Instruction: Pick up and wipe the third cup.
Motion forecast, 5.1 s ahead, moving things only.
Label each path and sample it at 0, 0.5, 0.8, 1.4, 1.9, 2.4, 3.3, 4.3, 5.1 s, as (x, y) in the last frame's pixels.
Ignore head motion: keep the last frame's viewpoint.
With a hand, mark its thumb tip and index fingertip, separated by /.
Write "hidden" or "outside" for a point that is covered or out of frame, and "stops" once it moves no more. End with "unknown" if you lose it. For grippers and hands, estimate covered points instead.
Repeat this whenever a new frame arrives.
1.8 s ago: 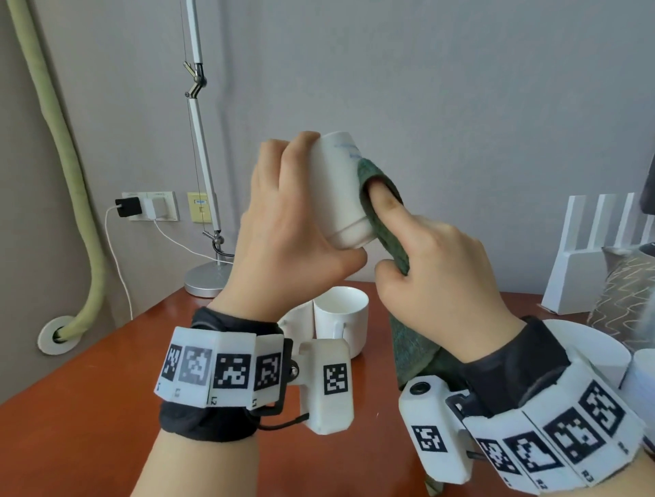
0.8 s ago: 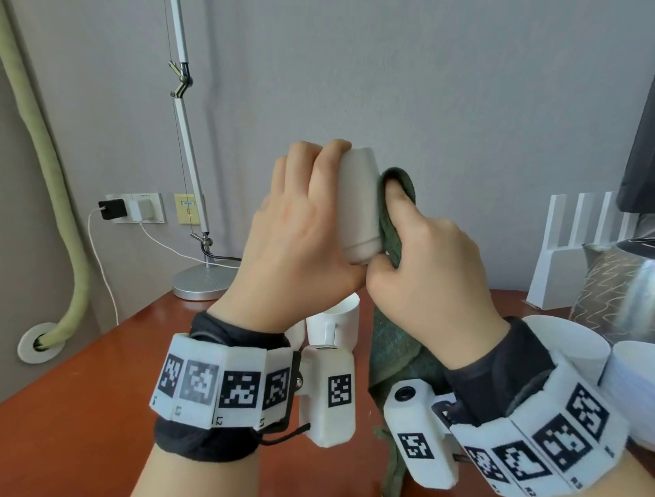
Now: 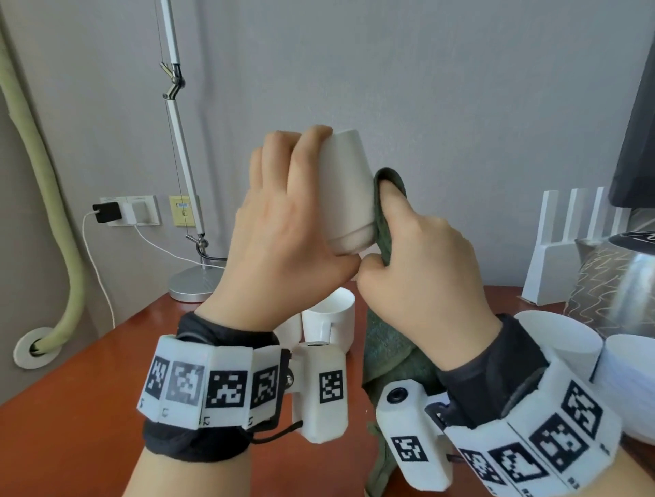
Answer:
white mug with blue marks: (340, 193) (305, 170) (297, 174) (325, 163) (349, 155) (308, 164) (311, 167) (293, 191) (313, 186)
dark green cloth: (391, 333) (379, 330) (383, 333) (397, 320) (403, 302) (419, 268) (399, 309) (420, 318) (433, 302)
left hand: (359, 235)/(324, 138) (355, 208)/(271, 130) (346, 214)/(267, 142) (362, 213)/(274, 137) (378, 208)/(281, 127) (345, 209)/(264, 126) (348, 206)/(278, 129) (284, 206)/(305, 177) (336, 240)/(278, 146)
right hand: (380, 260)/(371, 178) (367, 271)/(345, 197) (373, 262)/(337, 198) (373, 185)/(354, 164) (339, 231)/(422, 130) (382, 219)/(409, 102) (386, 240)/(381, 139) (399, 270)/(346, 189) (425, 222)/(402, 134)

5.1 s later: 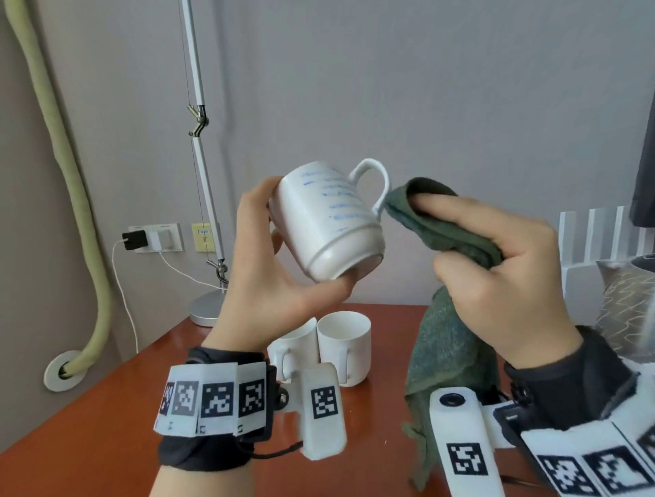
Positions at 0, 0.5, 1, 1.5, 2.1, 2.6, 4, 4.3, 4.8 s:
white mug with blue marks: (327, 221) (326, 219) (325, 220) (320, 242) (316, 234) (311, 221) (350, 250) (336, 247) (341, 248)
dark green cloth: (446, 333) (396, 370) (397, 380) (372, 357) (378, 363) (381, 356) (398, 345) (385, 367) (382, 355)
left hand: (351, 272)/(295, 185) (355, 265)/(296, 190) (357, 258)/(294, 197) (359, 279)/(304, 218) (348, 271)/(295, 202) (335, 265)/(280, 189) (364, 304)/(336, 201) (359, 302)/(326, 201) (361, 303)/(329, 199)
right hand: (436, 254)/(409, 176) (368, 287)/(320, 230) (374, 296)/(323, 238) (355, 292)/(330, 226) (365, 289)/(344, 220) (374, 281)/(353, 210) (393, 271)/(362, 201) (370, 279)/(333, 222) (380, 273)/(350, 207)

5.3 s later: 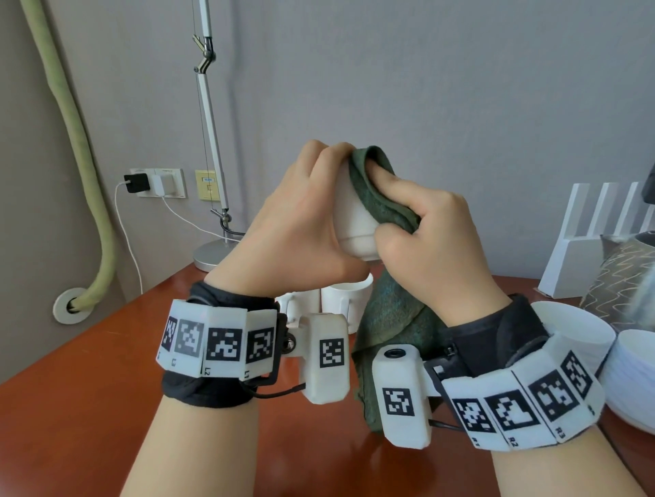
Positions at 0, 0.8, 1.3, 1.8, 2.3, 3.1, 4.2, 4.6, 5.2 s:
white mug with blue marks: (360, 209) (317, 181) (352, 164) (370, 181) (372, 205) (324, 189) (322, 189) (311, 184) (309, 174)
dark green cloth: (393, 307) (390, 316) (385, 299) (423, 287) (429, 282) (408, 312) (392, 317) (388, 320) (388, 308)
left hand: (377, 260)/(360, 156) (337, 227)/(298, 136) (386, 212)/(321, 132) (386, 205)/(380, 193) (394, 241)/(397, 205) (353, 229)/(357, 199) (348, 233)/(353, 203) (338, 230)/(343, 197) (316, 170)/(342, 149)
right hand: (392, 228)/(355, 153) (390, 227)/(357, 209) (345, 190)/(367, 172) (368, 228)/(390, 173) (373, 255)/(413, 150) (377, 246)/(334, 162) (371, 256)/(323, 181) (374, 256)/(324, 175) (377, 234)/(347, 158)

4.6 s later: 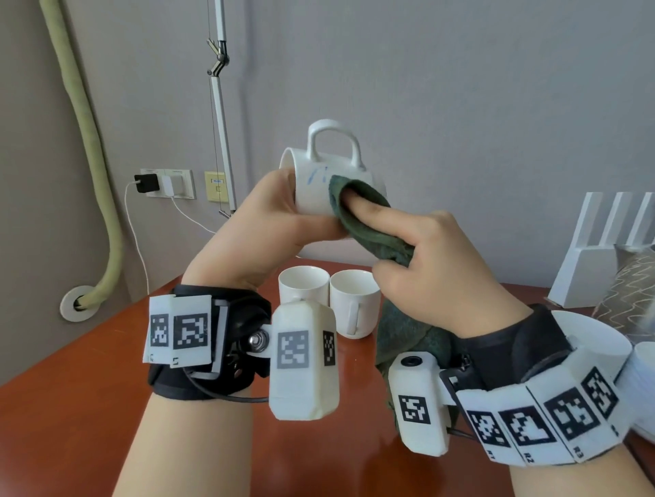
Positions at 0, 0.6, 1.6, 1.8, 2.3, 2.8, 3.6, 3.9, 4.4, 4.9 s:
white mug with blue marks: (327, 187) (329, 177) (357, 216) (365, 204) (358, 197) (354, 193) (349, 193) (366, 196) (368, 196) (363, 221)
dark green cloth: (404, 326) (402, 313) (394, 328) (384, 340) (386, 334) (394, 335) (400, 319) (387, 323) (396, 320) (414, 312)
left hand: (354, 234)/(360, 200) (336, 172)/(361, 153) (359, 172)/(365, 195) (357, 167)/(375, 185) (344, 152)/(362, 167) (332, 147)/(357, 163) (337, 166)/(353, 168) (362, 162)/(377, 170) (377, 160)/(391, 172) (347, 161)/(365, 186)
right hand: (390, 260)/(344, 178) (392, 238)/(364, 162) (370, 263)/(340, 183) (360, 269)/(340, 185) (368, 265)/(350, 175) (376, 265)/(349, 184) (387, 248)/(384, 159) (374, 250)/(383, 147) (376, 245)/(388, 153) (440, 207)/(442, 224)

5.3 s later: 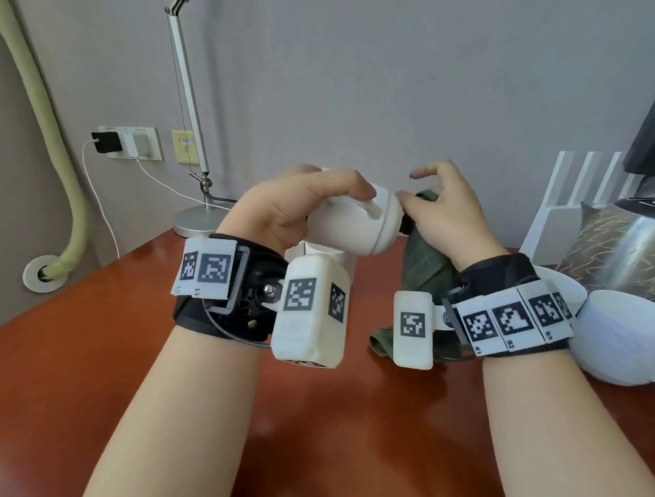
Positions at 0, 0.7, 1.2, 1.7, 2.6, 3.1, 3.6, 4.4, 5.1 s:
white mug with blue marks: (353, 219) (391, 246) (417, 224) (396, 253) (386, 267) stops
dark green cloth: (425, 277) (425, 327) (438, 318) (420, 328) (415, 321) (414, 320) (415, 323) (521, 385) (527, 406)
left hand: (377, 200)/(366, 197) (391, 290)/(387, 252) (413, 237)/(396, 178) (395, 274)/(369, 209) (387, 289)/(370, 232) (393, 284)/(369, 233) (387, 271)/(362, 220) (386, 275)/(361, 265) (393, 289)/(383, 284)
right hand: (396, 192)/(405, 182) (379, 285)/(370, 234) (416, 244)/(413, 217) (393, 275)/(407, 233) (381, 290)/(396, 253) (385, 286)/(396, 249) (384, 287)/(403, 242) (513, 331)/(521, 325) (522, 354)/(526, 353)

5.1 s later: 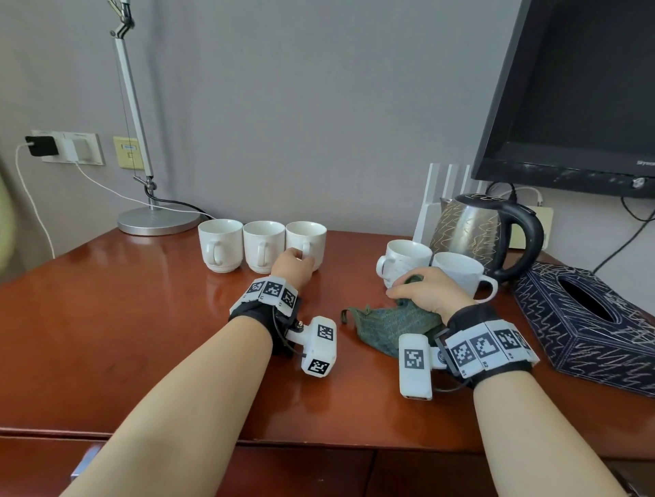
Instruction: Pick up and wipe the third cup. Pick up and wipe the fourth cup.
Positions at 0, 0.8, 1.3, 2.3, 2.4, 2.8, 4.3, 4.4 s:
dark green cloth: (391, 323) (418, 336) (416, 335) (418, 324) (417, 311) (372, 255) (331, 353) (332, 351)
white mug with faint blue streaks: (406, 262) (408, 267) (394, 262) (361, 252) (350, 242) (292, 203) (275, 225) (276, 226)
left hand: (310, 259)/(304, 258) (379, 273)/(398, 252) (392, 292)/(396, 262) (403, 268)/(372, 271) (392, 256)/(359, 254) (330, 191)/(296, 191) (305, 206)/(278, 218) (306, 205)/(281, 217)
right hand: (387, 290)/(391, 291) (420, 300)/(427, 300) (410, 301)/(416, 295) (427, 279)/(429, 248) (419, 262)/(441, 239) (390, 180)/(385, 183) (389, 251)/(386, 264) (393, 254)/(394, 264)

